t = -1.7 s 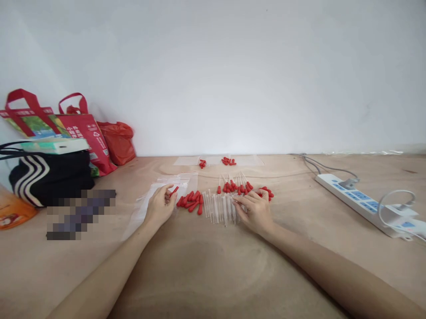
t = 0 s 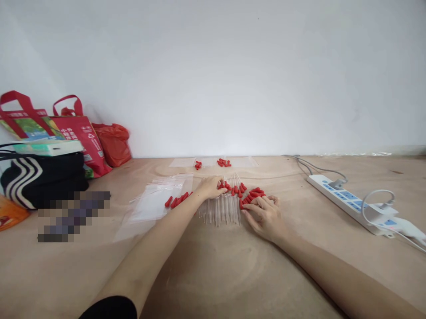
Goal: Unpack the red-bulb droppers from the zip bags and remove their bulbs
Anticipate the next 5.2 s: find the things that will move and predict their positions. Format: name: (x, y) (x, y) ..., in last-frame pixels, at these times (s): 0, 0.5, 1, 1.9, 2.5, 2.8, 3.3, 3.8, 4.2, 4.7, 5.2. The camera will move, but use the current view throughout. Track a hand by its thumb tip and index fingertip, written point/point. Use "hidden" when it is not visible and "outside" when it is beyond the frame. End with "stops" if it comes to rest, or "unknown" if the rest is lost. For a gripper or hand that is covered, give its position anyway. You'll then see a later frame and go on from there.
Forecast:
red rubber dropper bulb: (222, 185) (208, 184) (211, 220) (210, 226) (188, 207) (169, 193) (165, 196) (168, 203) stops
clear glass dropper tube: hidden (215, 177) (220, 216) (220, 225) (228, 211) (234, 200) hidden hidden hidden hidden hidden
red rubber dropper bulb: hidden hidden hidden hidden hidden hidden hidden hidden (222, 186) (205, 191) (215, 218)
clear glass dropper tube: hidden hidden hidden hidden hidden hidden hidden hidden hidden (213, 183) (228, 216)
left hand: (226, 190)/(222, 186) (208, 188)/(210, 187) (203, 226)/(209, 229) (206, 225)/(209, 229) (181, 210)/(187, 205) (169, 196)/(170, 188) (171, 197)/(169, 194) (208, 193)/(205, 194) (226, 187)/(222, 188) (207, 193)/(208, 194) (205, 222)/(207, 227)
right hand: (246, 210)/(244, 208) (246, 210)/(243, 207) (223, 216)/(219, 210) (225, 223)/(224, 224) (236, 212)/(233, 211) (236, 204)/(231, 202) (222, 217)/(225, 207) (241, 203)/(239, 202) (245, 200)/(242, 201) (244, 201)/(241, 201) (228, 218)/(223, 209)

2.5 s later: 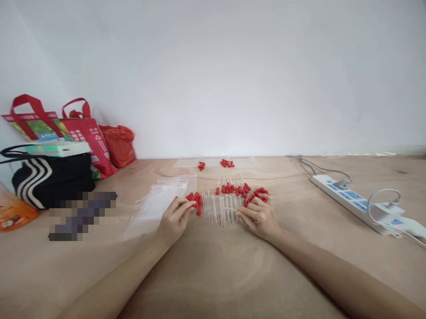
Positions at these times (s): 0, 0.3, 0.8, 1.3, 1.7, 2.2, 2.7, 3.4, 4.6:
red rubber dropper bulb: (195, 206) (175, 192) (172, 195) (174, 202) (174, 202) (174, 202) (174, 202) (174, 202) hidden
clear glass dropper tube: (234, 210) (240, 199) hidden hidden hidden hidden hidden hidden hidden
red rubber dropper bulb: hidden hidden hidden hidden (227, 186) (211, 190) (221, 216) (222, 220) (196, 198)
clear glass dropper tube: hidden hidden hidden hidden hidden (219, 183) (234, 214) (229, 219) (244, 196)
left hand: (188, 208)/(194, 204) (176, 195)/(176, 188) (177, 196)/(175, 193) (214, 193)/(211, 193) (231, 186)/(226, 188) (212, 193)/(213, 194) (212, 221)/(214, 226) (222, 221)/(225, 220) (193, 201)/(197, 195)
right hand: (242, 211)/(239, 210) (241, 203)/(237, 201) (228, 216)/(231, 207) (247, 202)/(245, 202) (250, 199)/(247, 200) (249, 200)/(246, 200) (234, 216)/(229, 208) (233, 220)/(230, 218) (250, 202)/(244, 198)

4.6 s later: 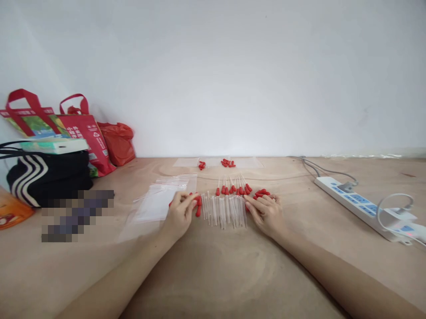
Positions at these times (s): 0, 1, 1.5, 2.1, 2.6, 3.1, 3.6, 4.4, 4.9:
red rubber dropper bulb: hidden hidden (232, 187) (216, 218) (223, 221) (217, 223) (189, 195) (177, 197) hidden
clear glass dropper tube: hidden hidden hidden (232, 212) (235, 220) (231, 222) (244, 196) (227, 210) hidden
left hand: (192, 201)/(196, 196) (200, 196)/(199, 195) (240, 188)/(231, 189) (214, 219)/(214, 219) (220, 225)/(222, 217) (212, 219)/(214, 223) (189, 198)/(192, 189) (187, 195)/(182, 194) (205, 191)/(201, 193)
right hand: (251, 204)/(246, 199) (236, 219)/(241, 199) (263, 198)/(261, 196) (245, 217)/(241, 199) (239, 221)/(233, 217) (246, 221)/(242, 221) (252, 201)/(246, 197) (218, 212)/(228, 209) (257, 206)/(256, 205)

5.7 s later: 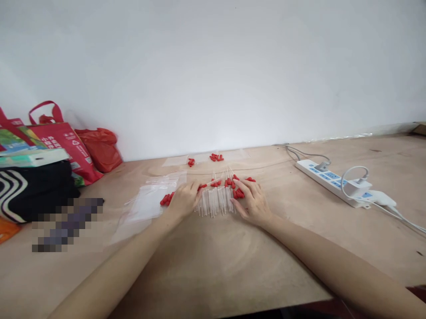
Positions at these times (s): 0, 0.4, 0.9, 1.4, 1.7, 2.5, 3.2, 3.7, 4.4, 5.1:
red rubber dropper bulb: (202, 186) (210, 209) (210, 217) (192, 207) (172, 191) (157, 193) hidden hidden hidden hidden
clear glass dropper tube: (212, 183) (219, 207) (218, 215) (233, 199) (227, 190) hidden hidden hidden hidden hidden
red rubber dropper bulb: hidden hidden hidden hidden hidden (211, 184) (211, 184) (211, 184) (204, 178) (211, 214)
clear glass dropper tube: hidden hidden hidden hidden hidden hidden hidden hidden (211, 168) (221, 211)
left hand: (200, 186)/(199, 185) (205, 212)/(209, 211) (209, 216)/(210, 217) (189, 209)/(193, 206) (173, 195)/(175, 187) (165, 191)/(164, 192) (158, 191)/(159, 190) (194, 185)/(193, 186) (203, 182)/(202, 186) (213, 217)/(214, 208)
right hand: (235, 198)/(235, 182) (225, 209)/(220, 203) (223, 215)/(223, 215) (236, 196)/(233, 196) (229, 191)/(225, 190) (217, 199)/(222, 197) (240, 195)/(240, 195) (239, 194)/(238, 195) (238, 195)/(236, 190) (224, 213)/(223, 211)

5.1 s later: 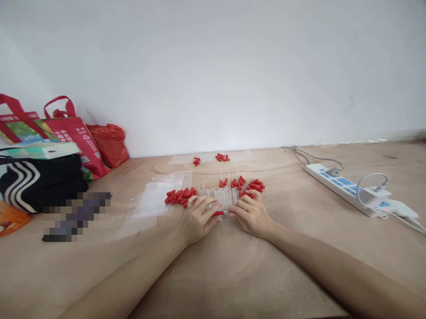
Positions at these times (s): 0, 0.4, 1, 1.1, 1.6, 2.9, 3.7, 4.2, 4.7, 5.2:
red rubber dropper bulb: (218, 214) (219, 220) (178, 185) (171, 185) (177, 191) hidden hidden hidden hidden hidden
clear glass dropper tube: (228, 212) (228, 219) (239, 187) (238, 187) (234, 200) hidden hidden hidden hidden hidden
red rubber dropper bulb: hidden hidden (221, 184) (221, 184) (221, 184) hidden (216, 210) (216, 219) (168, 184) (161, 190)
clear glass dropper tube: hidden hidden hidden hidden hidden hidden (227, 209) (226, 218) (237, 185) (216, 198)
left hand: (220, 217)/(221, 207) (217, 219)/(217, 223) (178, 190)/(181, 182) (174, 189)/(175, 181) (182, 192)/(177, 189) (222, 178)/(216, 181) (219, 214)/(220, 205) (215, 217)/(215, 222) (169, 187)/(172, 182) (167, 188)/(166, 187)
right hand: (231, 213)/(230, 212) (232, 218)/(232, 219) (246, 192)/(240, 188) (245, 193)/(240, 190) (232, 201)/(238, 199) (252, 186)/(250, 189) (232, 211)/(229, 209) (232, 218)/(233, 219) (244, 189)/(239, 188) (213, 198)/(216, 201)

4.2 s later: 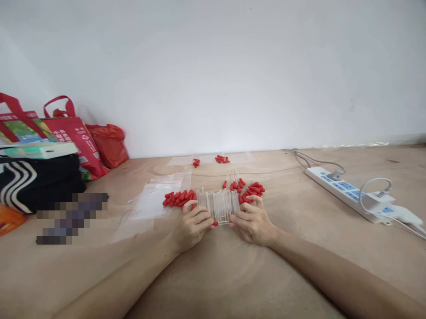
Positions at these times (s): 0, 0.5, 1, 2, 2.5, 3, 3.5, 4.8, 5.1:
red rubber dropper bulb: (215, 223) (166, 187) (159, 192) hidden hidden hidden hidden hidden hidden
clear glass dropper tube: (225, 222) (237, 188) (215, 201) hidden hidden hidden hidden hidden hidden
red rubber dropper bulb: (224, 184) (224, 184) (224, 184) (224, 184) (217, 175) (212, 217) (213, 228) (168, 188) (162, 193)
clear glass dropper tube: hidden hidden hidden (226, 176) (222, 169) (222, 217) (222, 227) (212, 201) (212, 205)
left hand: (214, 222)/(214, 227) (168, 189)/(171, 184) (166, 190)/(165, 189) (210, 184)/(207, 186) (217, 180)/(216, 180) (209, 219)/(209, 219) (212, 226)/(211, 226) (169, 189)/(164, 188) (172, 190)/(168, 191)
right hand: (231, 223)/(232, 224) (243, 192)/(239, 191) (213, 201)/(215, 204) (256, 197)/(255, 194) (253, 199)/(250, 193) (227, 221)/(224, 212) (230, 226)/(228, 227) (214, 205)/(216, 208) (207, 208)/(217, 207)

